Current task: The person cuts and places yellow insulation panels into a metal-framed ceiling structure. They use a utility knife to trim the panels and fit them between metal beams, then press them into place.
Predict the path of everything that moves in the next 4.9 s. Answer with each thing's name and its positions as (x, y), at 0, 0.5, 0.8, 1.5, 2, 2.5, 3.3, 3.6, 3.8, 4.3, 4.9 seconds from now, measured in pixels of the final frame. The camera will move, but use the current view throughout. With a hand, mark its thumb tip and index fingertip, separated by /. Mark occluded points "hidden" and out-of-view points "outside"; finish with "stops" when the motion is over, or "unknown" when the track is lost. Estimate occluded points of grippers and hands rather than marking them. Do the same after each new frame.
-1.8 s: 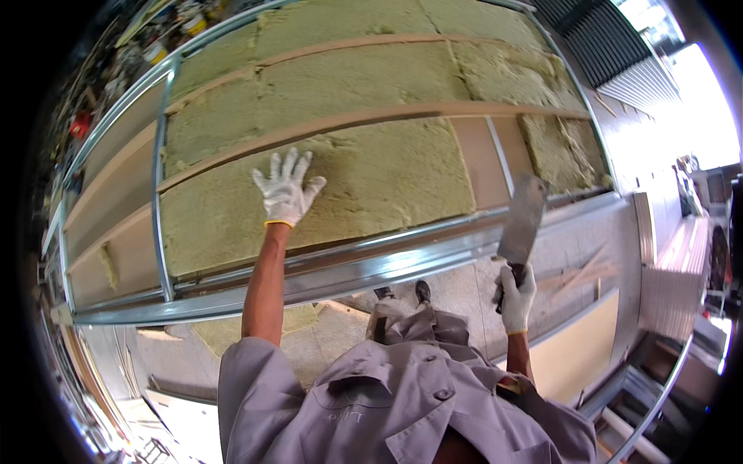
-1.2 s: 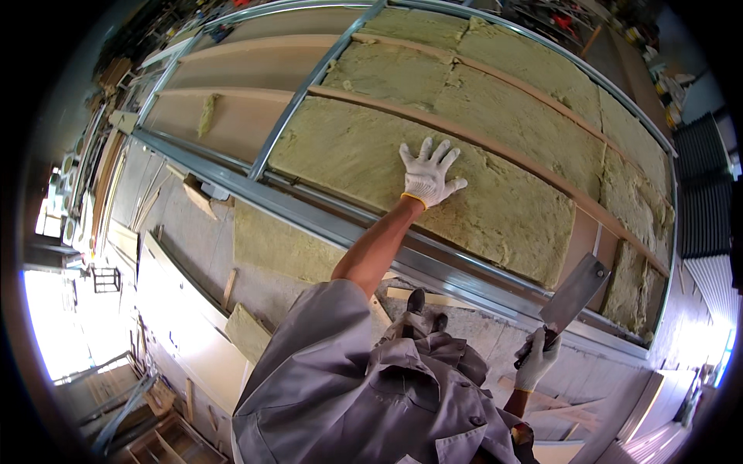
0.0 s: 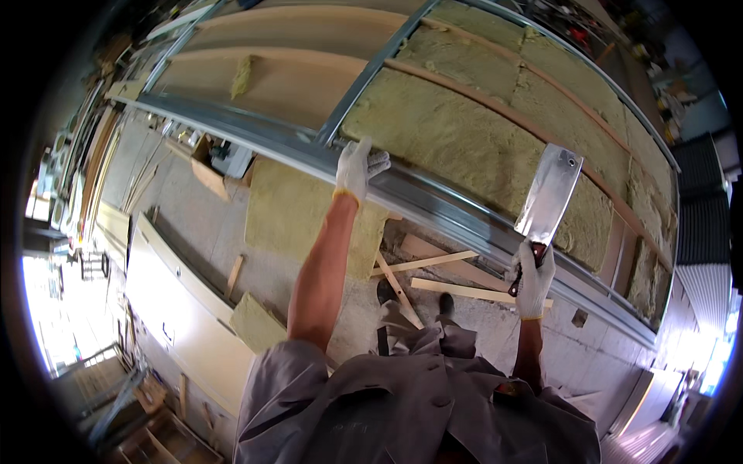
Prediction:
steel cleaver with dark handle: (544, 209) (530, 174) (483, 133) (472, 148) (601, 203) (598, 212) (624, 218) (610, 217) (573, 175) (341, 246) (346, 324)
rectangular yellow insulation panel: (488, 157) (483, 155) (487, 152) (491, 159) (486, 160) (504, 172) (462, 142) stops
yellow insulation panel with ragged end: (260, 326) (260, 326) (260, 326) (260, 326) (260, 326) (260, 326) (260, 326) (260, 326) (260, 326) (260, 326) (284, 344)
left hand: (367, 142)/(370, 141) (367, 108)/(362, 109) (365, 119)/(360, 111) (374, 149)/(369, 148) (371, 133)/(356, 105) (362, 135)/(347, 117) (322, 146)/(308, 128) (289, 270)/(280, 262) (335, 359)/(334, 364) (332, 401)/(336, 406) (284, 367)/(275, 375)
right hand: (525, 246)/(527, 249) (502, 204)/(502, 201) (463, 170)/(466, 165) (462, 179)/(461, 173) (590, 224)/(595, 224) (588, 235)/(593, 231) (608, 242)/(613, 237) (585, 232)/(583, 234) (555, 202)/(553, 206) (353, 279)/(360, 285) (351, 342)/(357, 340)

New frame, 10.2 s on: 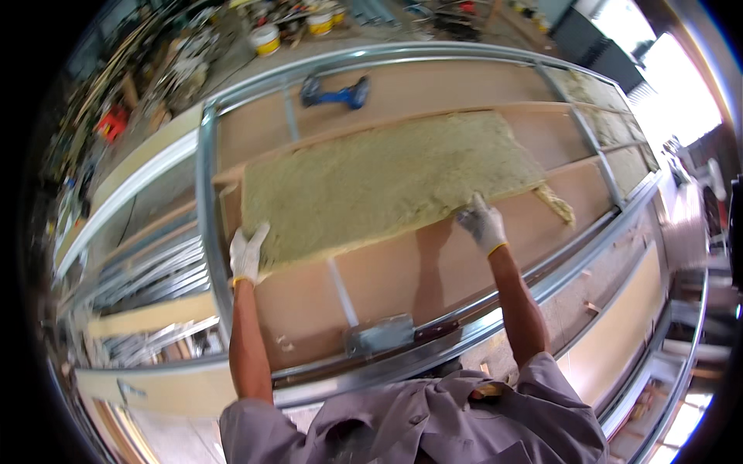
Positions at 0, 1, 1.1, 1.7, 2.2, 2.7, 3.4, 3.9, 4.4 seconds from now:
yellow insulation panel with ragged end: (389, 183) (361, 183) (362, 180) (357, 187) (377, 183) (378, 180) (372, 183) (375, 180) (376, 177)
left hand: (263, 226)/(254, 226) (252, 238)/(226, 227) (279, 246)/(253, 222) (301, 265)/(283, 230) (285, 268)/(276, 228) (280, 267)/(275, 229) (310, 276)/(297, 227) (374, 233)/(385, 202) (363, 224)/(375, 197)
right hand: (474, 196)/(468, 203) (431, 203)/(442, 201) (432, 202)/(443, 200) (423, 205)/(434, 200) (419, 208)/(438, 210) (415, 201)/(434, 199) (417, 199)/(436, 198) (483, 205)/(491, 196) (479, 182)/(482, 171)

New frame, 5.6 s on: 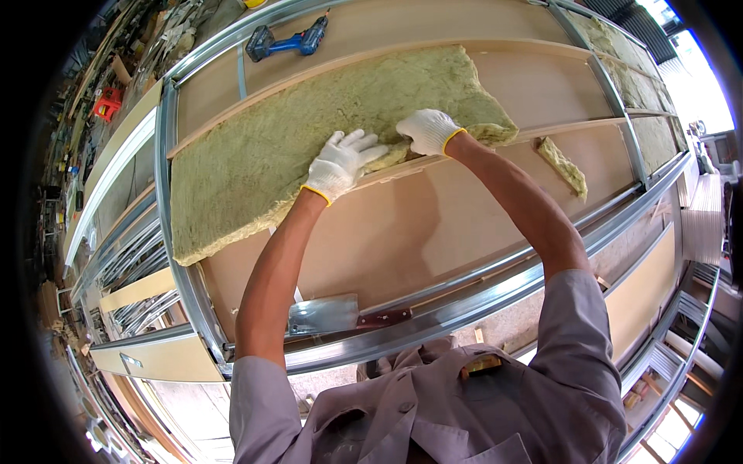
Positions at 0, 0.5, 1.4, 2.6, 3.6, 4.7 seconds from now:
yellow insulation panel with ragged end: (325, 133) (332, 128) (339, 129) (306, 143) (271, 150) (300, 145)
left hand: (364, 163)/(382, 145) (353, 170)/(379, 151) (403, 155)/(398, 149) (248, 227)/(241, 210) (202, 239)/(199, 224) (259, 209)/(262, 207)
right hand: (415, 143)/(410, 135) (487, 133)/(483, 123) (440, 143)/(443, 139) (312, 194)/(310, 183) (255, 215)/(257, 202) (303, 186)/(303, 183)

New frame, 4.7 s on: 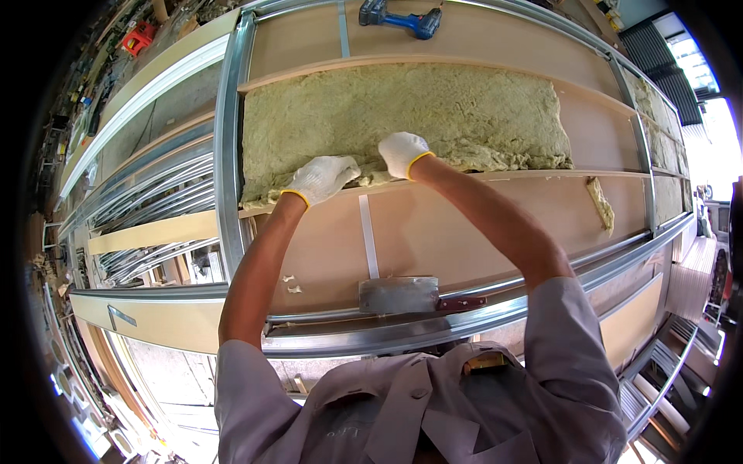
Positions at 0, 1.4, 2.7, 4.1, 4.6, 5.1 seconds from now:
left hand: (351, 172)/(349, 171) (349, 176)/(342, 173) (503, 158)/(520, 135) (278, 198)/(268, 202) (359, 188)/(350, 175) (423, 184)/(415, 179)
right hand: (394, 161)/(391, 158) (486, 151)/(489, 148) (542, 121)/(547, 117) (508, 118)/(508, 111) (494, 163)/(498, 165) (582, 193)/(588, 188)

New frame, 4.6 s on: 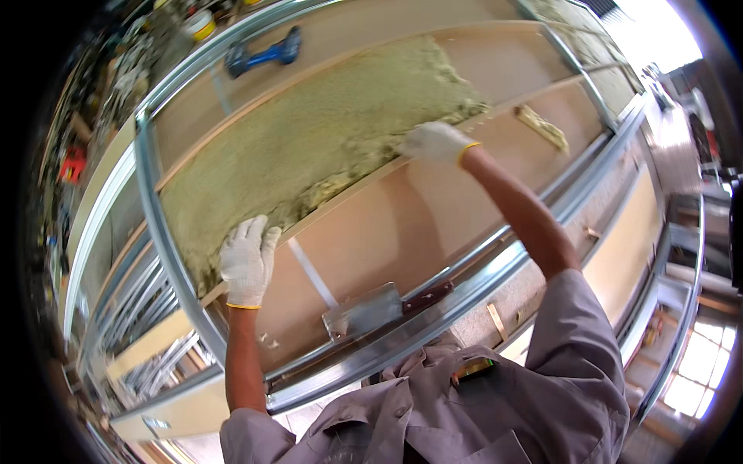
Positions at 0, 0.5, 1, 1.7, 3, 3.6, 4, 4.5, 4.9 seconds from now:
steel cleaver with dark handle: (376, 309) (376, 309) (376, 309) (373, 305) (342, 261) (549, 331) (588, 341) (599, 331) (607, 323)
small yellow insulation strip: (542, 128) (542, 128) (537, 120) (560, 213) (612, 228) (635, 103) (587, 70) stops
left hand: (278, 234)/(268, 224) (340, 200)/(332, 198) (355, 311)/(344, 296) (395, 306)/(390, 290) (366, 249)/(364, 234) (568, 274)/(561, 272) (587, 329)/(584, 335) (603, 307)/(600, 313) (608, 312)/(604, 318)
right hand: (403, 145)/(412, 144) (518, 128)/(523, 120) (540, 129)/(539, 126) (559, 204)/(546, 202) (609, 227)/(605, 224) (627, 108)/(628, 102) (576, 68)/(573, 66) stops

